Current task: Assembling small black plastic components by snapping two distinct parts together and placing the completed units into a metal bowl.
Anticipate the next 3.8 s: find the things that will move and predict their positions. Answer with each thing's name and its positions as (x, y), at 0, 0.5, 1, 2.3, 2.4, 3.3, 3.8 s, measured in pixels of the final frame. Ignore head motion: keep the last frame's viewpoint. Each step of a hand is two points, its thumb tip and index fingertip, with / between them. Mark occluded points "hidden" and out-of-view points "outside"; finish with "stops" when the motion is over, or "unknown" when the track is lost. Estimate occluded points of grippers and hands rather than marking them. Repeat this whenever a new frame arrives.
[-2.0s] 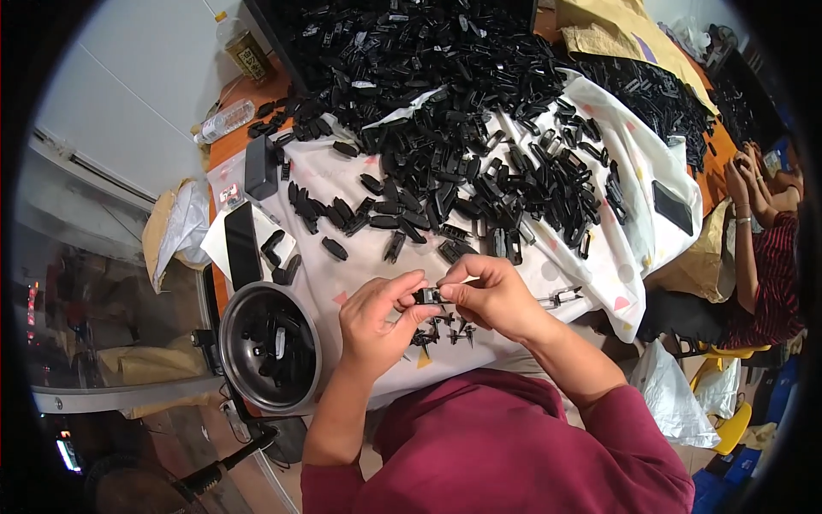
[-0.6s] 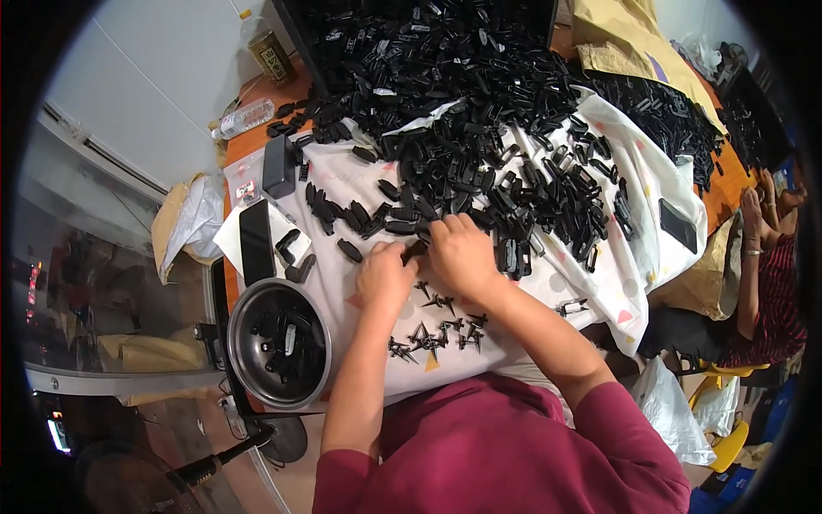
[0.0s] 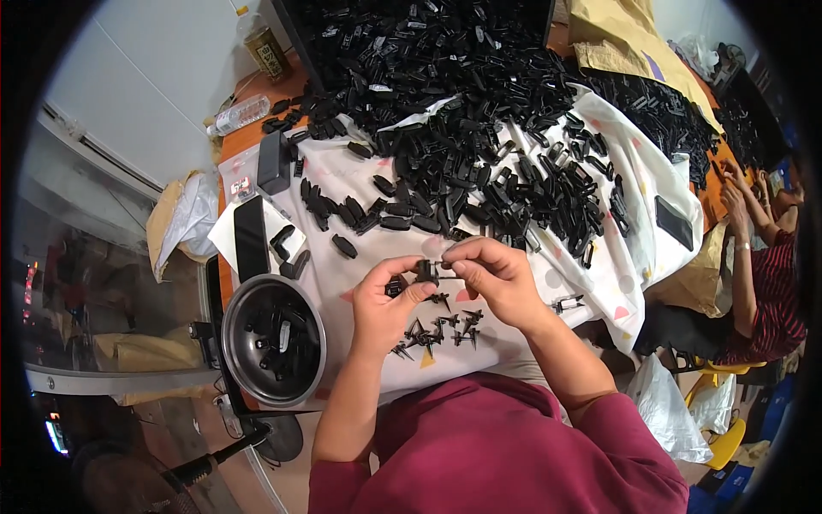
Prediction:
black oval plastic body: (426, 271) (439, 290) (439, 297) (413, 312) (417, 313) (419, 332) (386, 377)
black plastic clip frame: (448, 270) (458, 288) (447, 299) hidden hidden hidden hidden
black oval plastic body: hidden hidden hidden (413, 262) (420, 264) (435, 278) (403, 328)
black plastic clip frame: hidden hidden hidden (442, 254) (441, 260) (451, 277) (417, 328)
left hand: (432, 284)/(419, 262) (438, 301)/(428, 277) (417, 286)/(430, 279) (424, 274)/(421, 251) (426, 273)/(420, 246) (444, 294)/(433, 269) (377, 335)/(375, 317)
right hand: (458, 264)/(448, 259) (464, 280)/(455, 279) (445, 308)/(453, 300) (443, 237)/(433, 227) (442, 255)/(436, 251) (456, 276)/(463, 277) (442, 328)/(438, 312)

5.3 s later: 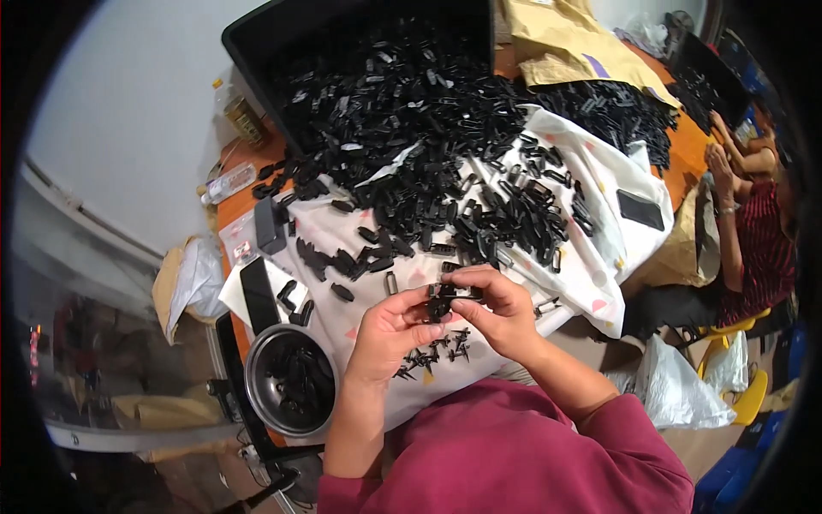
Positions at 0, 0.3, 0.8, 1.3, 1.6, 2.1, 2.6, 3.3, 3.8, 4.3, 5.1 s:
black oval plastic body: (437, 306) (425, 318) (428, 319) (429, 317) (405, 309) hidden hidden hidden hidden hidden hidden
black plastic clip frame: (457, 292) (440, 312) (446, 314) (441, 317) (411, 311) hidden hidden hidden hidden hidden hidden
black oval plastic body: hidden hidden hidden hidden hidden hidden (378, 284) (398, 299) (407, 305) (341, 351) hidden
black plastic clip frame: (390, 284) (390, 284) (390, 284) (390, 284) (390, 284) (401, 265) (403, 271) (409, 284) (410, 302) (346, 348) hidden
left hand: (439, 320)/(441, 294) (430, 335)/(422, 308) (431, 334)/(424, 308) (427, 327)/(426, 306) (383, 304)/(390, 297) (377, 276)/(381, 268) (381, 296)/(373, 288) (402, 308)/(393, 290) (414, 314)/(403, 293) (342, 350)/(334, 343) (450, 274)/(447, 251)
right hand: (458, 308)/(454, 284) (455, 322)/(445, 301) (466, 322)/(451, 304) (449, 334)/(437, 314) (409, 315)/(413, 307) (413, 288)/(412, 272) (426, 274)/(421, 263) (421, 297)/(408, 281) (426, 316)/(413, 295) (442, 305)/(439, 282) (481, 239)/(475, 232)

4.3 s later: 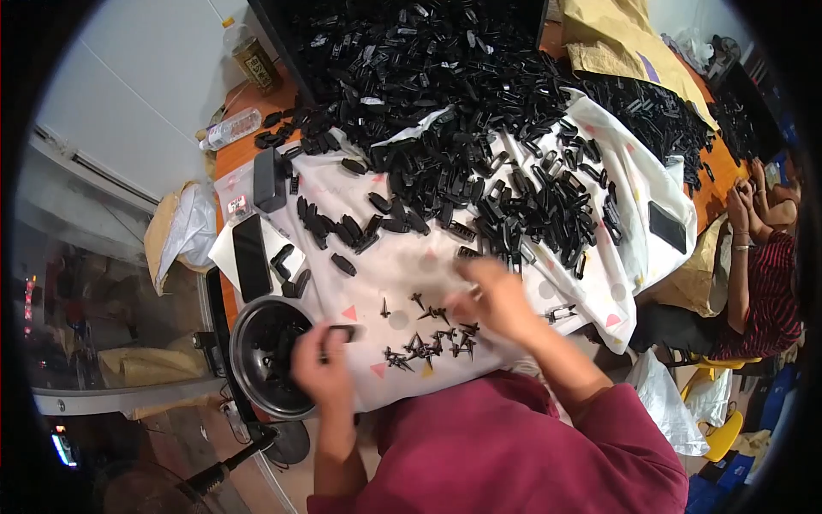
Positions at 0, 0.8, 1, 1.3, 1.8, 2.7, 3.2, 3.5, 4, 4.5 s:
black oval plastic body: hidden (475, 253) (469, 265) (459, 284) (458, 296) (436, 290) (422, 286) hidden hidden hidden
black plastic clip frame: hidden (497, 249) (482, 265) (475, 283) (468, 299) hidden hidden hidden hidden hidden
black oval plastic body: hidden hidden hidden hidden hidden (463, 259) (460, 273) (460, 281) (465, 289) (453, 292)
black plastic clip frame: hidden hidden hidden hidden hidden (481, 265) (482, 273) (479, 281) (476, 289) hidden
left hand: (341, 332)/(332, 322) (471, 263)/(473, 237) (464, 281)/(462, 253) (447, 288)/(455, 265) (441, 292)/(456, 279) (453, 255)/(459, 250) (458, 289)/(451, 266) (461, 292)/(454, 268) (450, 290)/(454, 272) (447, 271)/(447, 269)
right hand: (458, 296)/(458, 270) (516, 234)/(510, 224) (495, 258)/(490, 261) (487, 273)/(486, 276) (456, 308)/(471, 297) (483, 264)/(487, 250) (487, 285)/(485, 262) (488, 296)/(484, 271) (470, 307)/(471, 279) (477, 232)/(482, 215)

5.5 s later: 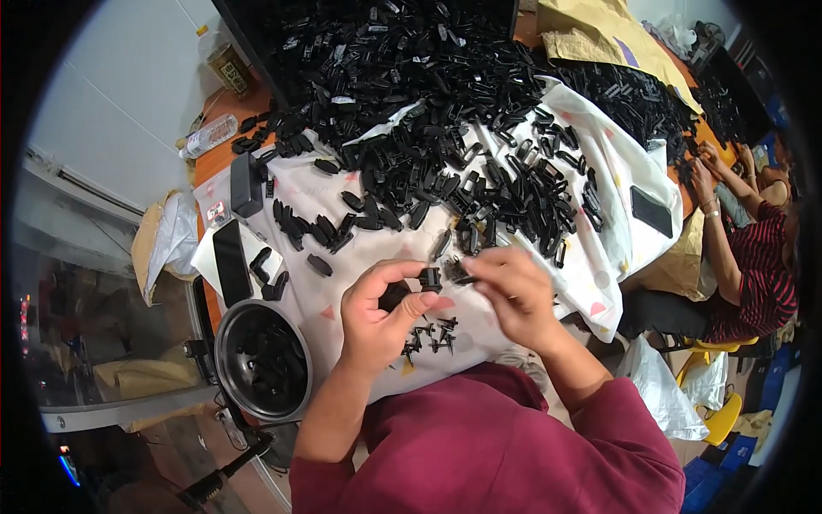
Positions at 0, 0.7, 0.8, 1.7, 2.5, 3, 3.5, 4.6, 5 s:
black oval plastic body: (430, 279) (434, 296) (438, 289) (438, 288) (286, 341) hidden hidden hidden hidden
black plastic clip frame: (457, 271) (453, 294) (456, 288) (447, 288) (292, 340) hidden hidden hidden hidden
black oval plastic body: hidden hidden hidden hidden hidden hidden (448, 276) (429, 263) (415, 271)
black plastic clip frame: hidden hidden hidden hidden hidden (498, 240) (469, 272) (433, 267) hidden
left hand: (431, 295)/(420, 271) (435, 297)/(429, 277) (436, 301)/(432, 281) (445, 298)/(434, 267) (266, 338)/(261, 334) (448, 289)/(462, 271) (447, 291)/(443, 269) (418, 244)/(427, 244) (417, 238)/(409, 233)
right hand: (479, 288)/(462, 270) (476, 302)/(459, 285) (472, 306)/(455, 290) (464, 305)/(456, 287) (455, 248)/(451, 241) (505, 230)/(501, 219) (484, 283)/(472, 258) (456, 282)/(472, 262) (479, 272)/(489, 263)

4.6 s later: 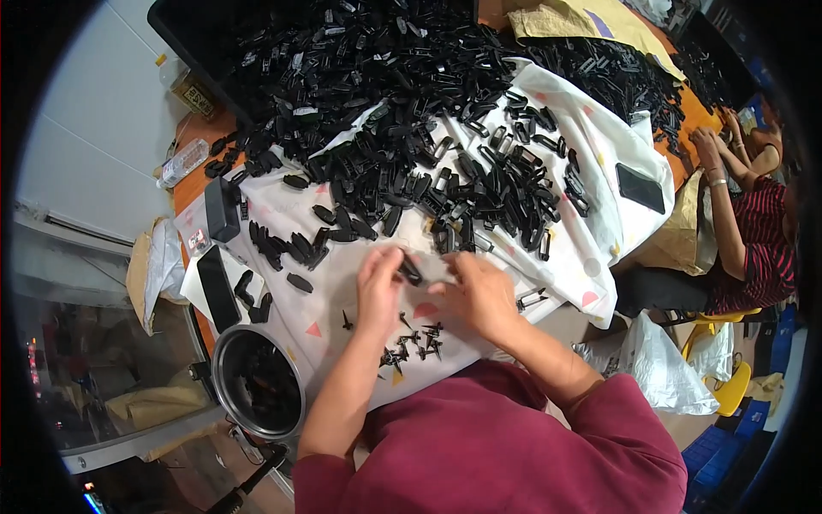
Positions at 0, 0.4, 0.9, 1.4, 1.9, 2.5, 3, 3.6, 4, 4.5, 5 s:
black oval plastic body: (408, 269) (394, 279) (373, 294) (384, 320) (378, 303) (382, 311) hidden hidden hidden hidden hidden
black oval plastic body: hidden hidden (404, 280) (406, 285) (405, 282) (412, 293) (409, 299) hidden hidden hidden hidden
black plastic clip frame: hidden (457, 262) (420, 268) (414, 282) (426, 274) (430, 287) (418, 295) hidden hidden hidden hidden
black oval plastic body: hidden hidden hidden hidden hidden hidden hidden (339, 251) (408, 274) (409, 276) (406, 296)
black plastic clip frame: hidden hidden hidden hidden hidden hidden hidden hidden (435, 260) (418, 273) (427, 291)
left hand: (395, 251)/(404, 248) (395, 242)/(387, 238) (400, 285)/(387, 267) (394, 295)/(408, 275) (412, 298)/(405, 279) (423, 309)/(411, 287) (420, 305)/(423, 283) (348, 248)/(343, 242) (407, 266)/(398, 259) (411, 295)/(397, 260) (415, 305)/(403, 276)
right hand: (438, 285)/(452, 264) (462, 272)/(471, 262) (424, 274)/(423, 262) (423, 295)/(409, 279) (435, 289)/(427, 266) (441, 300)/(431, 279) (435, 313)/(428, 296) (470, 277)/(473, 258) (452, 275)/(436, 258) (425, 295)/(414, 260) (440, 284)/(431, 284)

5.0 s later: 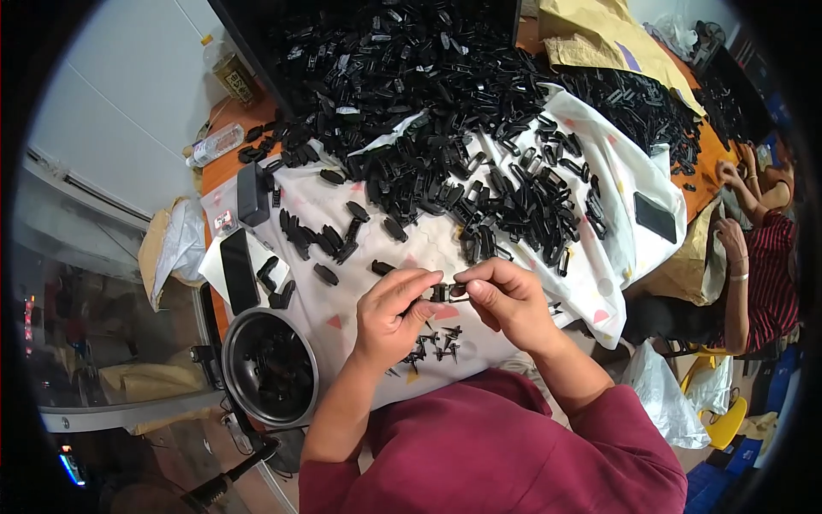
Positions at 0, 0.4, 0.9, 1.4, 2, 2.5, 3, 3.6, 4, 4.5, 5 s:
black oval plastic body: (437, 293) (438, 303) (416, 321) hidden hidden hidden hidden hidden hidden hidden hidden
black plastic clip frame: (457, 290) (454, 302) (427, 322) hidden hidden hidden hidden hidden hidden hidden hidden
black oval plastic body: (383, 269) (383, 269) (383, 269) (383, 269) (422, 285) (405, 281) (417, 293) (425, 289) (428, 271) (411, 283) (390, 298)
black plastic clip frame: hidden hidden hidden hidden (447, 266) (422, 268) (438, 289) (439, 290) (432, 274) hidden hidden
black oval plastic body: (396, 229) (396, 229) (396, 229) (396, 229) (396, 229) (396, 229) (396, 229) (396, 229) (396, 229) (405, 243) (418, 283)
black plastic clip frame: hidden hidden hidden hidden hidden hidden hidden hidden hidden (474, 254) (440, 283)
left hand: (443, 303)/(437, 274) (439, 307)/(439, 284) (401, 321)/(417, 308) (320, 324)/(310, 310) (433, 302)/(422, 272) (416, 288)/(408, 266) (422, 310)/(410, 281) (422, 298)/(418, 273) (417, 253)/(422, 246) (398, 258)/(393, 249) (422, 298)/(415, 272)
right hand: (471, 284)/(461, 284) (462, 296)/(457, 297) (428, 338)/(431, 315) (494, 267)/(501, 244) (454, 284)/(455, 267) (466, 252)/(473, 227) (456, 293)/(441, 268) (442, 309)/(429, 283) (462, 271)/(462, 268) (490, 262)/(483, 252) (449, 274)/(434, 273)

